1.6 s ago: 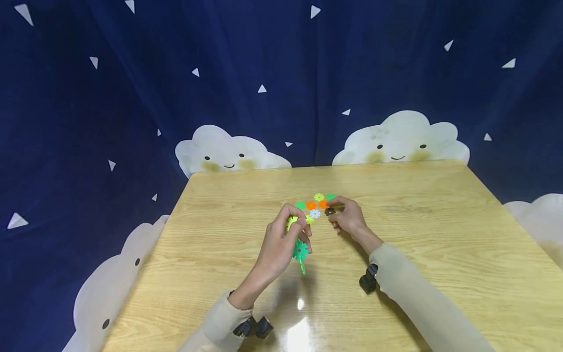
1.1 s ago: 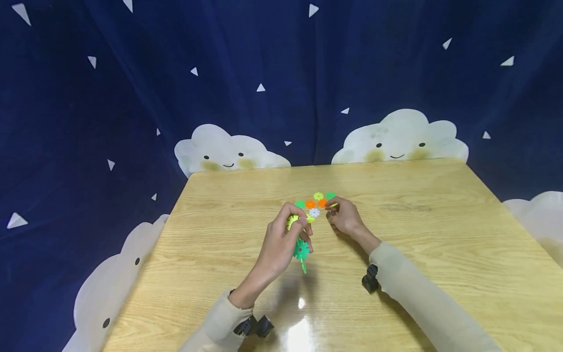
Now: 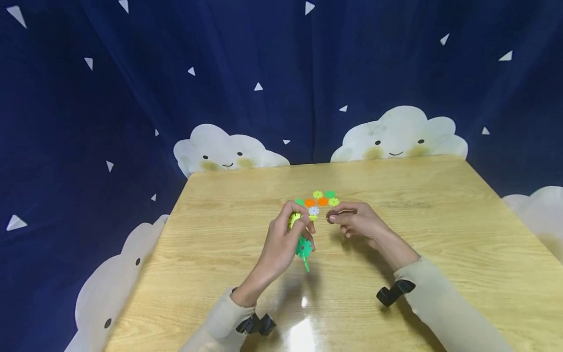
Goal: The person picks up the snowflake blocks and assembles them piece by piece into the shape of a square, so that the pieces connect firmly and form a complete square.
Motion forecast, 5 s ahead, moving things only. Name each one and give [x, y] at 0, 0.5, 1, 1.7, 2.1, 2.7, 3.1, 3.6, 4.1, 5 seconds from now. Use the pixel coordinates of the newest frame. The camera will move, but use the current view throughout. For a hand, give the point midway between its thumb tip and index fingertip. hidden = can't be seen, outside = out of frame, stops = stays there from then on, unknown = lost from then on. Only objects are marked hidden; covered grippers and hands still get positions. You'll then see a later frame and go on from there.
green and yellow snowflake block assembly: [302, 240] [305, 240] [307, 240] [309, 243] [308, 242] [311, 245] [312, 244] [317, 260] [312, 257] [307, 257]
brown snowflake block: [331, 217] [332, 218] [331, 218] [329, 221] [328, 221] [329, 222] [332, 224] [326, 235] [320, 229] [316, 229]
left hand: [311, 218] [313, 218] [317, 219] [321, 223] [321, 222] [325, 224] [323, 223] [325, 227] [318, 225] [315, 228]
right hand: [331, 218] [333, 216] [333, 217] [329, 222] [329, 222] [330, 222] [332, 218] [321, 221] [332, 214] [347, 196]

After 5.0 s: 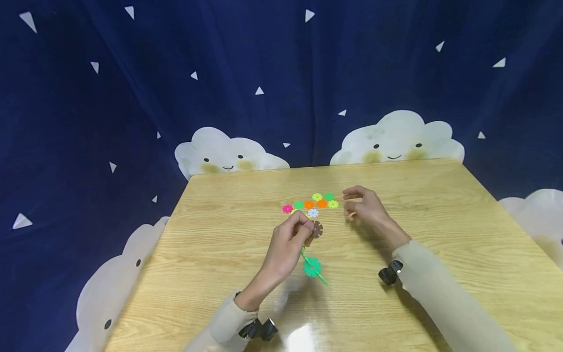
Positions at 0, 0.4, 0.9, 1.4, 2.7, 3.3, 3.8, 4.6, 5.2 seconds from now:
yellow snowflake block: [333, 204] [333, 204] [334, 203] [335, 206] [337, 204] [339, 208] [339, 215] [331, 223] [332, 228]
right hand: [346, 199] [336, 204] [335, 204] [339, 205] [339, 202] [342, 204] [340, 215] [334, 223] [342, 227]

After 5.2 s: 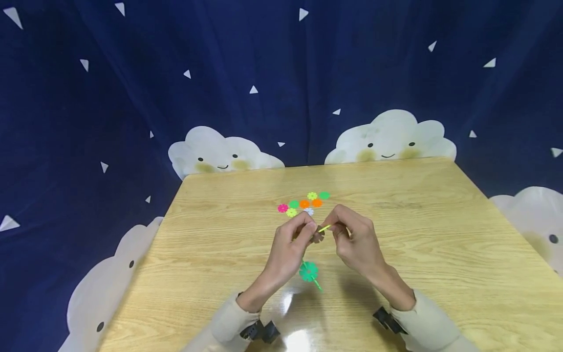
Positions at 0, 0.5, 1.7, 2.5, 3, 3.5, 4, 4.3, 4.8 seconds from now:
green and yellow snowflake block assembly: [305, 263] [309, 259] [303, 261] [295, 262] stops
yellow snowflake block: [325, 228] [320, 223] [311, 217] [295, 212] [295, 212] [295, 213] [296, 214] [298, 212] hidden
left hand: [319, 230] [315, 226] [316, 223] [305, 222] [304, 223] [303, 223] [303, 223] [306, 223] [309, 224]
right hand: [336, 226] [325, 221] [318, 216] [324, 194] [319, 200] [317, 203] [320, 204] [323, 207] [323, 210]

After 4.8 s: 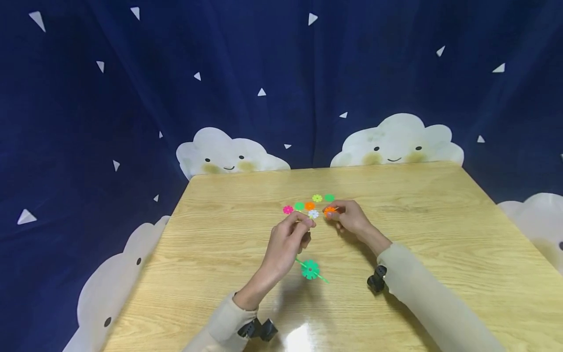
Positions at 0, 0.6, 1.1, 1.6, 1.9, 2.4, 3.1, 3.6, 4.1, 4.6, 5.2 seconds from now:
brown snowflake block: hidden hidden hidden hidden hidden hidden [308, 238] [300, 233] [298, 233] [295, 232] hidden
orange snowflake block: [330, 209] [332, 212] [324, 211] [322, 212] [321, 214] [317, 215] [306, 214] [299, 215] [297, 214] [296, 215] [300, 213]
left hand: [315, 225] [316, 225] [320, 225] [322, 227] [321, 227] [320, 227] [309, 215] [301, 207] stops
right hand: [328, 213] [332, 209] [327, 208] [325, 209] [326, 213] [321, 212] [308, 212] [319, 199] [330, 193] [328, 198] [315, 209]

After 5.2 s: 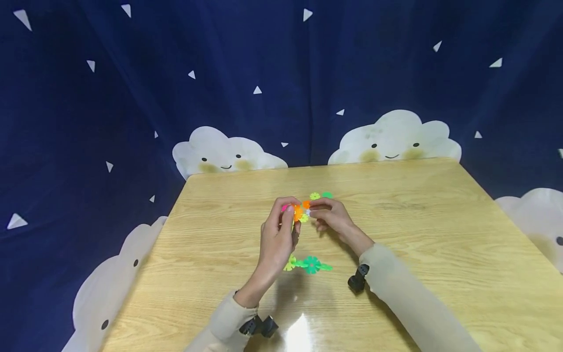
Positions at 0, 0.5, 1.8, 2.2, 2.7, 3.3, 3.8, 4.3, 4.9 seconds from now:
brown snowflake block: hidden hidden [293, 234] [293, 235] [296, 238] [297, 239] [299, 241] [303, 241] hidden
yellow snowflake block: [304, 218] [303, 216] [309, 223] [314, 210] [316, 211] [314, 213] [313, 216] [316, 216] hidden
left hand: [299, 205] [296, 204] [297, 204] [296, 204] [300, 206] [303, 207] [304, 207] [308, 208] [309, 213]
right hand: [312, 208] [303, 217] [312, 222] [318, 208] [319, 213] [316, 215] [316, 218] [320, 217] [310, 217]

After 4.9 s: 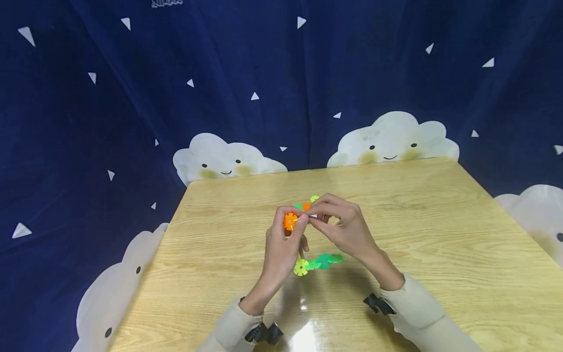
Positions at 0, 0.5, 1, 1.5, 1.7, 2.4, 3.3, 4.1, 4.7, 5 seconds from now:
left hand: [308, 215] [298, 212] [298, 211] [298, 210] [299, 211] [302, 211] [301, 211] [304, 212] stops
right hand: [309, 219] [322, 200] [325, 208] [317, 212] [314, 213] [316, 219] [321, 210] [323, 213] [321, 217] [321, 219]

